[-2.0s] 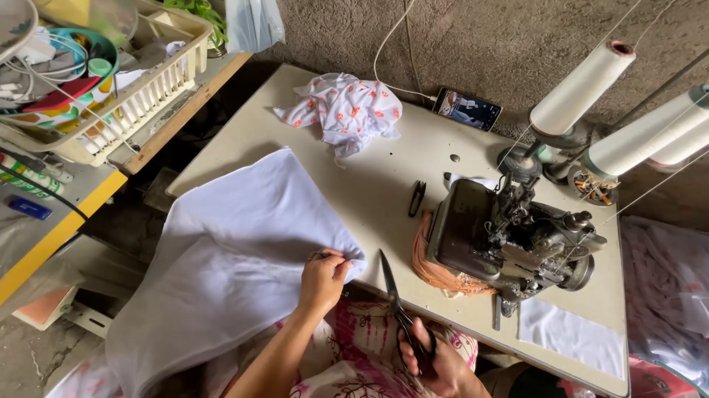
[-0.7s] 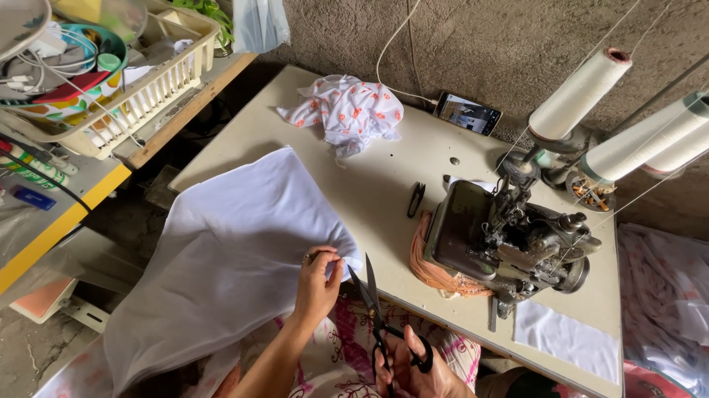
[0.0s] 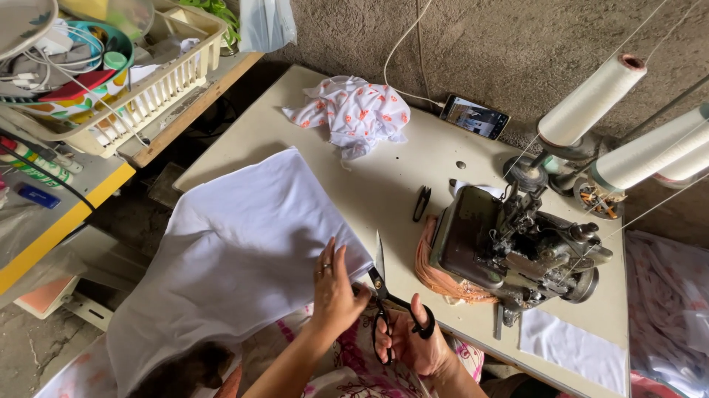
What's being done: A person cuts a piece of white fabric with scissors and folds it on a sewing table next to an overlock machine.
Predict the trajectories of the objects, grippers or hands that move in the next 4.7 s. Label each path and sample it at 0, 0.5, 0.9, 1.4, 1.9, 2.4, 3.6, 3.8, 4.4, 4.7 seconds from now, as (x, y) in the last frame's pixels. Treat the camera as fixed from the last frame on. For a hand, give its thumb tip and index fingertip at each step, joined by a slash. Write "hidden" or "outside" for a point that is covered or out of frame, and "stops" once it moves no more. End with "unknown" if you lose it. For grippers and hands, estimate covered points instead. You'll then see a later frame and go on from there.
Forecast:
black scissors: (383, 295) (381, 299) (372, 306) (369, 307) (362, 301) (359, 293) (342, 274) (337, 267) (330, 261) (325, 247)
white fabric: (235, 260) (234, 258) (236, 266) (234, 268) (229, 264) (231, 267) (226, 271) (223, 276) stops
left hand: (372, 289)/(342, 246) (337, 270)/(342, 240) (339, 290)/(340, 257) (347, 292)/(339, 262) (340, 307)/(338, 279) (332, 309)/(336, 295) (324, 321)/(324, 321) (320, 325)/(318, 321) (308, 335)/(309, 335) (303, 346)/(308, 337)
right hand: (418, 295)/(383, 332) (403, 305)/(394, 337) (408, 308)/(379, 345) (402, 309)/(372, 348) (388, 308)/(374, 342) (378, 297)/(371, 326) (374, 273)/(344, 308) (364, 266)/(340, 300) (347, 262)/(338, 290) (355, 241)/(330, 277)

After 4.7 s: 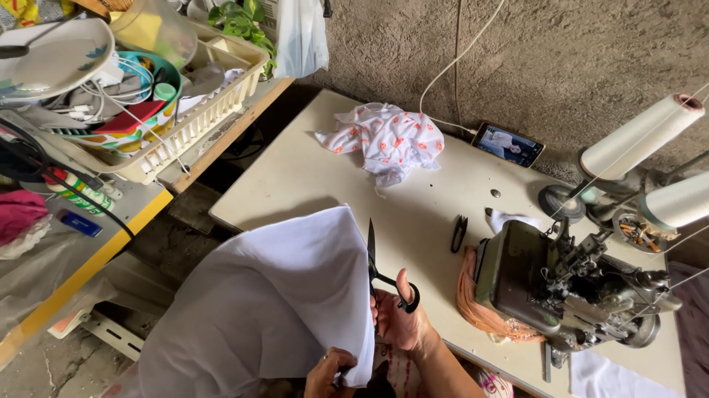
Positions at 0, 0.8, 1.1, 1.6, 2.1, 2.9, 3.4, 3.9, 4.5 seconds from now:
black scissors: (374, 275) (367, 249) (365, 249) (355, 227) (393, 235) (410, 241) stops
white fabric: (266, 304) (263, 299) (261, 299) (260, 293) (262, 289) (280, 277) (299, 274) (304, 269) (310, 257)
left hand: (348, 377)/(353, 368) (341, 376)/(353, 376) (334, 369)/(350, 372) (350, 365)/(346, 359) (353, 351)/(350, 346) (352, 344)/(343, 336) (366, 356)/(354, 339) (367, 330)/(351, 314) (355, 308)/(351, 307)
right hand: (404, 270)/(376, 305) (396, 242)/(369, 278) (372, 245)/(370, 269) (365, 219)/(360, 247) (380, 249)/(395, 259) (400, 339)/(385, 284) (378, 304)/(392, 321) (378, 312)/(398, 320) (380, 317)/(392, 316)

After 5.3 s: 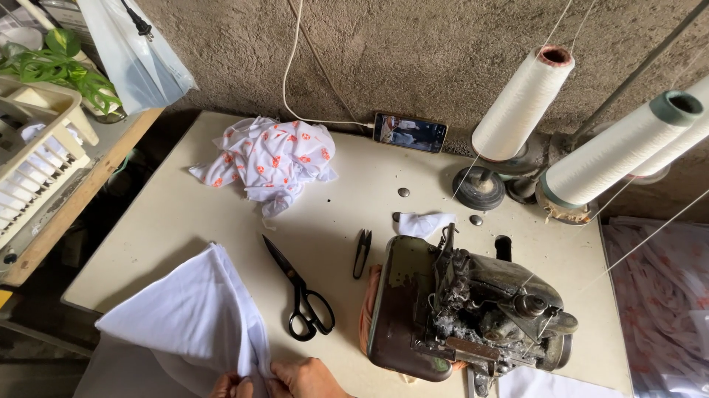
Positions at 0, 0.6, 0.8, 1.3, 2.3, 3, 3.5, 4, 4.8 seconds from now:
white fabric: (186, 332) (187, 326) (185, 326) (240, 350) (162, 392) (161, 392) (162, 392) (184, 378) outside
white fabric piece: hidden hidden hidden (149, 364) hidden hidden outside outside outside
left hand: (246, 380)/(245, 385) (256, 363)/(247, 363) (251, 362)/(248, 363) (171, 381)/(185, 368) unknown
right hand: (271, 381)/(277, 387) (278, 377)/(283, 387) (281, 375)/(277, 379) (291, 354)/(268, 353) (291, 341)/(291, 334) (288, 341)/(287, 336) (287, 345)/(287, 338) (282, 358)/(278, 342) (117, 330)/(101, 325)

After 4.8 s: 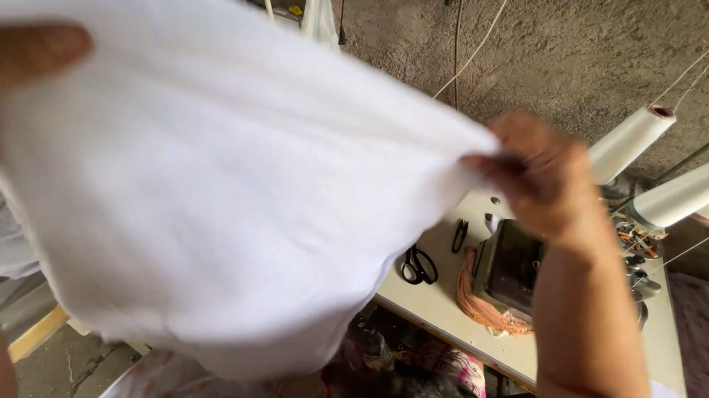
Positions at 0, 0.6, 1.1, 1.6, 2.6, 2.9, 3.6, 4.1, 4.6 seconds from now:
black scissors: (415, 261) (415, 261) (415, 261) (415, 261) (415, 261) (415, 261) (415, 261) (415, 261) (421, 237)
white fabric: (238, 182) (296, 95) (335, 243) (338, 212) (338, 212) (333, 212) (317, 231) (329, 225) (328, 225)
right hand: (470, 163)/(470, 156) outside (431, 304)/(426, 303) (398, 201)/(407, 196) (386, 205)/(400, 201) (394, 198)/(394, 176) (410, 206)/(419, 195) (405, 214)/(413, 196) (423, 262)/(429, 244)

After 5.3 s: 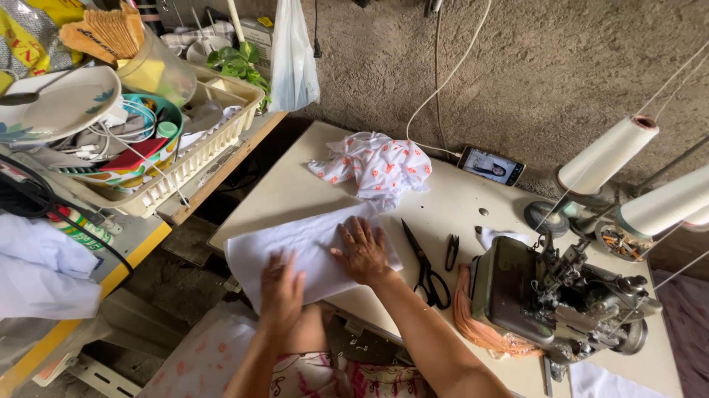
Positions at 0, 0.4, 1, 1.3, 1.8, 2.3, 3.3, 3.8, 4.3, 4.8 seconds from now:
white fabric: (310, 256) (309, 258) (340, 286) (346, 299) (326, 295) (342, 259) (344, 261) (346, 263) (347, 262) (351, 256)
left hand: (297, 272)/(285, 252) (264, 236)/(253, 227) (318, 321)/(311, 318) (281, 301)/(310, 266) (279, 235)/(283, 221) (306, 251)/(294, 241) (346, 291)/(339, 304) (338, 297)/(327, 296) (308, 239)/(298, 247) (298, 216)/(294, 207)
right hand: (331, 248)/(340, 223) (339, 244)/(349, 221) (295, 280)/(314, 293) (339, 329)/(328, 312) (378, 298)/(372, 277) (372, 289)/(385, 259) (370, 332)/(393, 276) (406, 310)/(403, 289) (414, 312)/(405, 292) (414, 314)/(405, 297)

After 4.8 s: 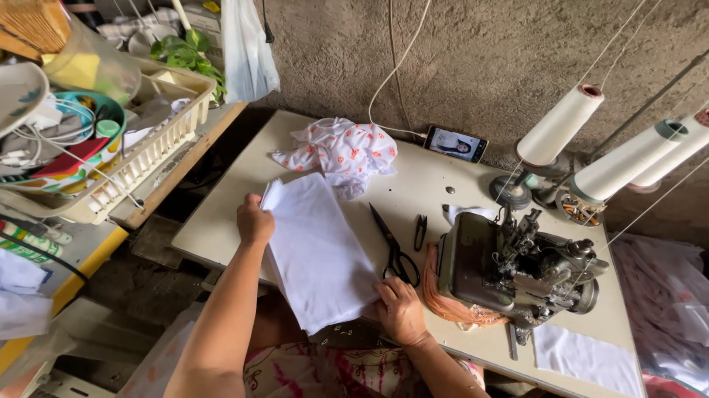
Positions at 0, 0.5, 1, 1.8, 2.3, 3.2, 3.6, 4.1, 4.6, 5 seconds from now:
left hand: (264, 213)/(260, 204) (284, 259)/(258, 249) (283, 263)/(254, 255) (271, 216)/(257, 219) (305, 221)/(305, 208) (294, 297)/(286, 317) (299, 303)/(292, 315) (299, 277)/(250, 258) (270, 215)/(259, 222) (260, 214)/(251, 214)
right hand: (387, 303)/(376, 288) (381, 295)/(375, 282) (380, 298)/(380, 296) (340, 204)/(342, 205) (334, 213)/(343, 211) (364, 276)/(372, 258) (368, 281)/(372, 261) (335, 272)/(341, 242) (322, 286)/(330, 247) (322, 286)/(329, 245)

